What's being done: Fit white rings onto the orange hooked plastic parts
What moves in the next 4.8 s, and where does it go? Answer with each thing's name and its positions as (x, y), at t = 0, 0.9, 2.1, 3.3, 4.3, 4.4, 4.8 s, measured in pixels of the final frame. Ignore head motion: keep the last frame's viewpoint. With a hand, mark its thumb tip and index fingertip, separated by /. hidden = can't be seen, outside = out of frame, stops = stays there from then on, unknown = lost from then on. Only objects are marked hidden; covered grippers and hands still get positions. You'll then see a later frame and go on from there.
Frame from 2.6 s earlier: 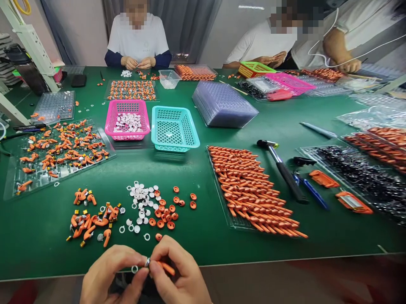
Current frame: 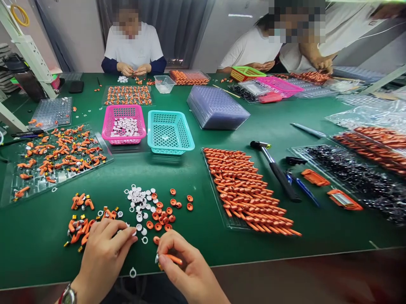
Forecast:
orange hooked plastic part: (171, 259) (163, 261) (165, 272) (154, 269) (157, 269) (155, 267) (161, 275)
white plastic ring: (157, 258) (145, 259) (148, 272) (147, 268) (164, 264) (162, 263) (154, 272)
left hand: (131, 232)/(136, 231) (143, 268)/(140, 267) (154, 273)/(131, 265) (147, 265)/(132, 257) (152, 268)/(153, 271) (152, 269)/(152, 267) (148, 269)/(152, 279)
right hand: (159, 255)/(164, 266) (150, 257)/(156, 268) (156, 271)/(155, 275) (151, 278)/(149, 270) (157, 270)/(155, 267) (156, 270)/(155, 266) (153, 280)/(155, 280)

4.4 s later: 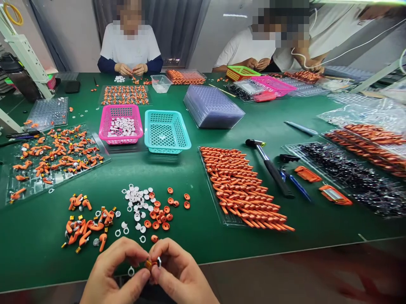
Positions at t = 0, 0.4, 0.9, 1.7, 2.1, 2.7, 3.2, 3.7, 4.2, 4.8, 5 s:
orange hooked plastic part: (153, 265) (159, 273) (176, 265) (163, 265) (165, 263) (163, 266) (162, 268) (164, 268) (147, 268) (147, 267) (148, 276)
white plastic ring: (159, 262) (152, 270) (170, 260) (154, 265) (156, 260) (151, 262) hidden hidden hidden hidden hidden
round orange cap: (148, 224) (148, 224) (148, 223) (150, 263) (149, 262) (149, 262) hidden hidden hidden hidden hidden
left hand: (149, 268)/(150, 266) (146, 267)/(150, 277) (147, 229)/(150, 226) (144, 266)/(153, 261) (146, 267)/(152, 264) (146, 265)/(153, 263) (145, 270)/(152, 267) (141, 275)/(157, 273) (144, 268)/(149, 265) (146, 268)/(147, 263) (149, 277)/(153, 272)
right hand: (154, 268)/(153, 265) (151, 278)/(153, 279) (174, 260)/(171, 267) (160, 263)/(161, 272) (162, 261)/(164, 270) (159, 262)/(160, 271) (156, 267)/(160, 275) (147, 275)/(156, 276) (149, 266)/(148, 268) (146, 266)/(147, 267) (149, 277)/(153, 273)

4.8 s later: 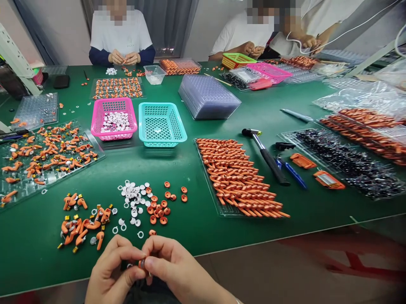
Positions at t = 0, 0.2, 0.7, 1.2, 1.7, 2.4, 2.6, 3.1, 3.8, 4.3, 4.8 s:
orange hooked plastic part: (144, 265) (145, 273) (150, 270) (150, 270) (148, 272) (147, 266) (148, 266) (148, 271) (149, 264) (149, 264) (146, 266)
left hand: (142, 267)/(143, 260) (146, 275)/(150, 269) (148, 277)/(151, 260) (149, 277)/(149, 261) (141, 256)/(147, 248) (148, 268)/(142, 272) (148, 268)/(143, 272) (151, 271)/(155, 265) (136, 266)/(149, 256) (137, 270)/(152, 258) unknown
right hand: (142, 264)/(144, 264) (145, 275)/(151, 269) (151, 270)/(144, 269) (158, 276)/(152, 257) (147, 286)/(149, 265) (142, 283)/(149, 261) (142, 282)/(150, 263) (147, 271)/(148, 270) (155, 269)/(147, 265) (155, 269)/(151, 261) (157, 274)/(149, 268)

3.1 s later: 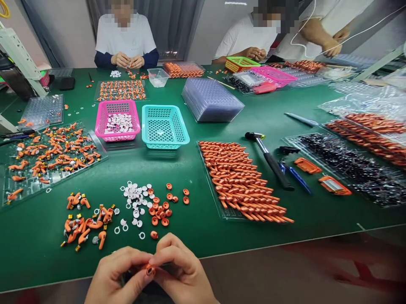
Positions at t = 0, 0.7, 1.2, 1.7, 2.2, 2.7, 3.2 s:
left hand: (152, 271)/(157, 265) (138, 265)/(151, 256) (139, 270)/(154, 258) unknown
right hand: (149, 271)/(149, 270) (156, 269)/(148, 264) (156, 269)/(153, 261) (159, 274)/(151, 268) (160, 273)/(150, 269) (158, 273)/(152, 273) (157, 274)/(154, 273)

